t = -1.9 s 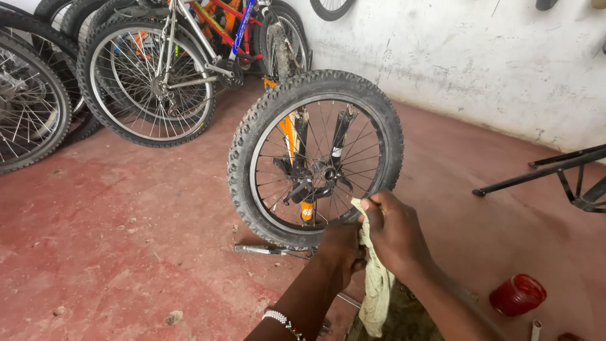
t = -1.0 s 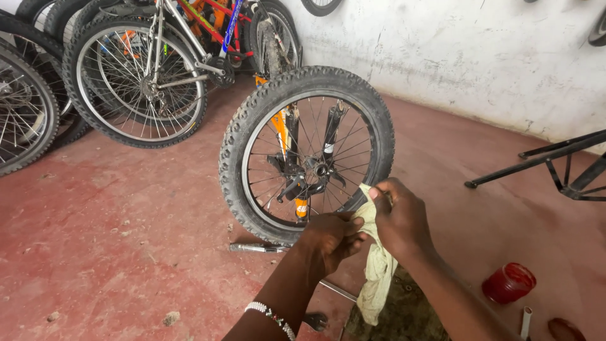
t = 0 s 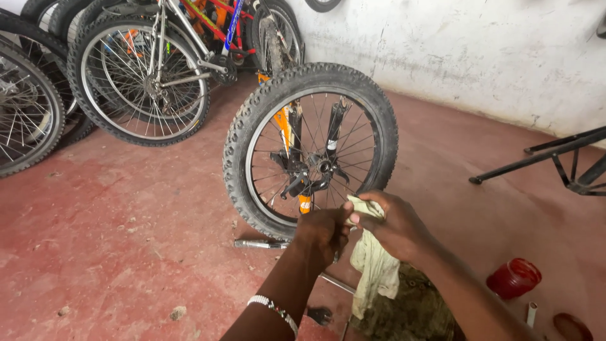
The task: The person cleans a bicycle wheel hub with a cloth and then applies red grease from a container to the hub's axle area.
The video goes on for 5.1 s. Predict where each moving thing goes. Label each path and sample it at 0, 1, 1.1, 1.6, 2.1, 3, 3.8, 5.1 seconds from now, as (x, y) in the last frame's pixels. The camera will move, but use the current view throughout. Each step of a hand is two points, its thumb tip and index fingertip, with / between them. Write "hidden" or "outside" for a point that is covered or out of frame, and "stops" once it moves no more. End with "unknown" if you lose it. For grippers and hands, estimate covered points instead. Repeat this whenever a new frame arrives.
left hand: (343, 210)/(344, 215) (356, 204)/(355, 205) (353, 210)/(360, 210) (348, 206)/(353, 215) (353, 197)/(352, 215) (345, 217)/(353, 215) (350, 218)/(351, 220) (358, 211)/(362, 211)
right hand: (355, 215)/(358, 196) (359, 211)/(364, 195) (367, 214)/(362, 203) (370, 215)/(368, 200) (366, 214)/(367, 200) (366, 211)/(366, 198) (361, 217)/(361, 204) (363, 206)/(373, 198)

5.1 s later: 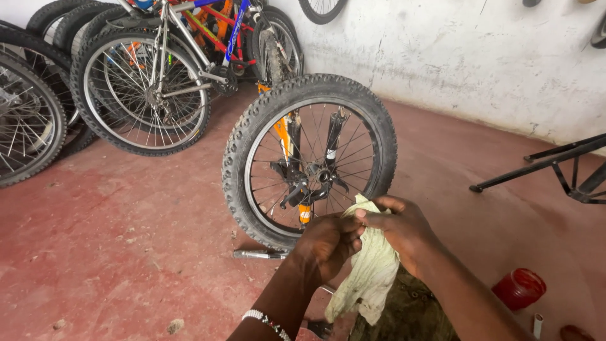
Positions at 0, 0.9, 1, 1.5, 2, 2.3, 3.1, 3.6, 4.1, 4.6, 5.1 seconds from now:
pale yellow cloth: (369, 267) (369, 266) (370, 267) (370, 265) (367, 264) (363, 270) (370, 266) (358, 258) (367, 259) (364, 255) (351, 254)
bunch of small steel ball bearings: hidden hidden hidden hidden hidden hidden hidden hidden (362, 238) (354, 230) (349, 227)
left hand: (355, 221)/(360, 221) (352, 215)/(352, 217) (351, 216)/(349, 212) (350, 221)/(354, 217) (342, 218)/(352, 219) (336, 224)/(350, 229) (330, 204)/(360, 218) (361, 207)/(363, 228) (361, 238)/(365, 238) (348, 224)/(359, 223) (333, 211)/(351, 213)
right hand: (360, 216)/(371, 208) (360, 213)/(364, 203) (358, 217)/(360, 206) (357, 217)/(360, 207) (359, 218)/(356, 208) (343, 223)/(344, 212) (363, 213)/(357, 202) (368, 212)/(360, 204) (396, 199)/(391, 195) (388, 197)/(389, 181) (362, 239)/(358, 227)

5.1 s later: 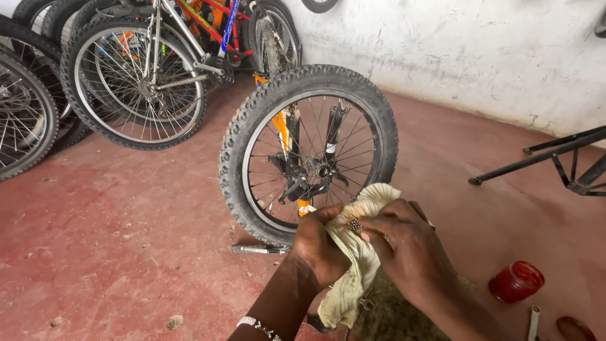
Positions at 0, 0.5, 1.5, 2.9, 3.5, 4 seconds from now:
pale yellow cloth: (356, 254) (362, 263) (366, 265) (373, 271) (360, 255) (349, 244)
bunch of small steel ball bearings: (354, 225) (357, 230) (360, 233) (367, 237) (353, 231) (339, 224)
left hand: (338, 209)/(356, 210) (341, 216)/(363, 211) (347, 209)/(365, 212) (352, 218)/(370, 217) (340, 207)/(356, 205) (312, 203)/(349, 202)
right hand: (368, 238)/(364, 225) (367, 238)/(358, 227) (368, 217)/(356, 213) (384, 232)/(364, 219) (395, 262)/(353, 229) (371, 241)/(353, 217)

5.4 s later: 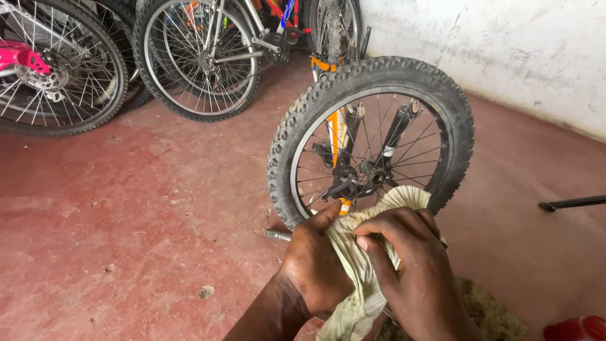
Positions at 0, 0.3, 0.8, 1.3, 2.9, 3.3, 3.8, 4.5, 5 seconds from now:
pale yellow cloth: (361, 265) (370, 269) (389, 274) (387, 277) outside outside outside outside outside
bunch of small steel ball bearings: hidden hidden hidden hidden hidden (439, 320) (440, 312) (441, 301) (441, 301)
left hand: (339, 204)/(371, 214) (344, 201)/(390, 219) (357, 202)/(408, 225) (367, 209)/(413, 226) unknown
right hand: (367, 248)/(360, 237) (375, 240)/(369, 231) (386, 242)/(382, 226) (397, 228)/(393, 221) outside (469, 329)/(465, 326) (467, 324)/(464, 325) (474, 325)/(469, 320) outside

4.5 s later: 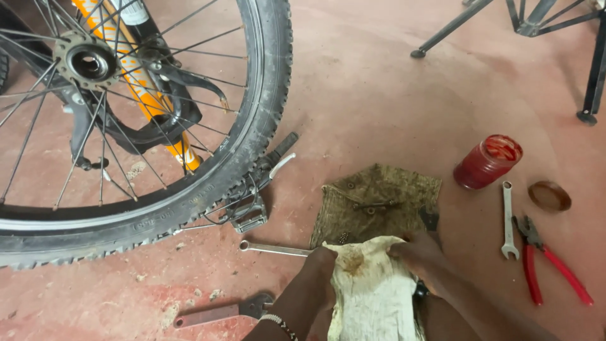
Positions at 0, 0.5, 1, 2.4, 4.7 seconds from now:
pale yellow cloth: (372, 292) (388, 310) (391, 310) (391, 310) hidden
red grease jar: (488, 162) (488, 162) (488, 162) (330, 248) outside
left hand: (349, 274)/(350, 280) (362, 307)/(366, 298) (413, 213)/(415, 219) (303, 216)/(326, 225) unknown
right hand: (394, 252)/(389, 245) (400, 290)/(406, 295) (433, 230)/(443, 225) (357, 313)/(361, 252) outside

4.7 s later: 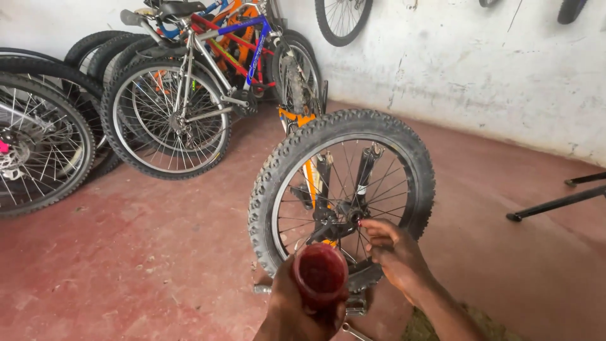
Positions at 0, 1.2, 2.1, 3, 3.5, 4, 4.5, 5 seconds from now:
red grease jar: (320, 276) (325, 263) (324, 259) (325, 254) (325, 256) (330, 260) (349, 251) (356, 257)
left hand: (298, 249)/(326, 264) (306, 248)/(332, 246) (300, 248)/(331, 245) (312, 258)/(328, 245) (307, 244)/(328, 240) (318, 250)/(329, 242) (318, 231)/(338, 233) (332, 245)/(352, 244)
right hand: (370, 251)/(363, 224) (365, 239)/(360, 226) (372, 235)/(365, 222) (379, 256)/(368, 216) (382, 256)/(369, 223) (372, 260)/(361, 224) (390, 250)/(380, 237) (407, 239)/(385, 245)

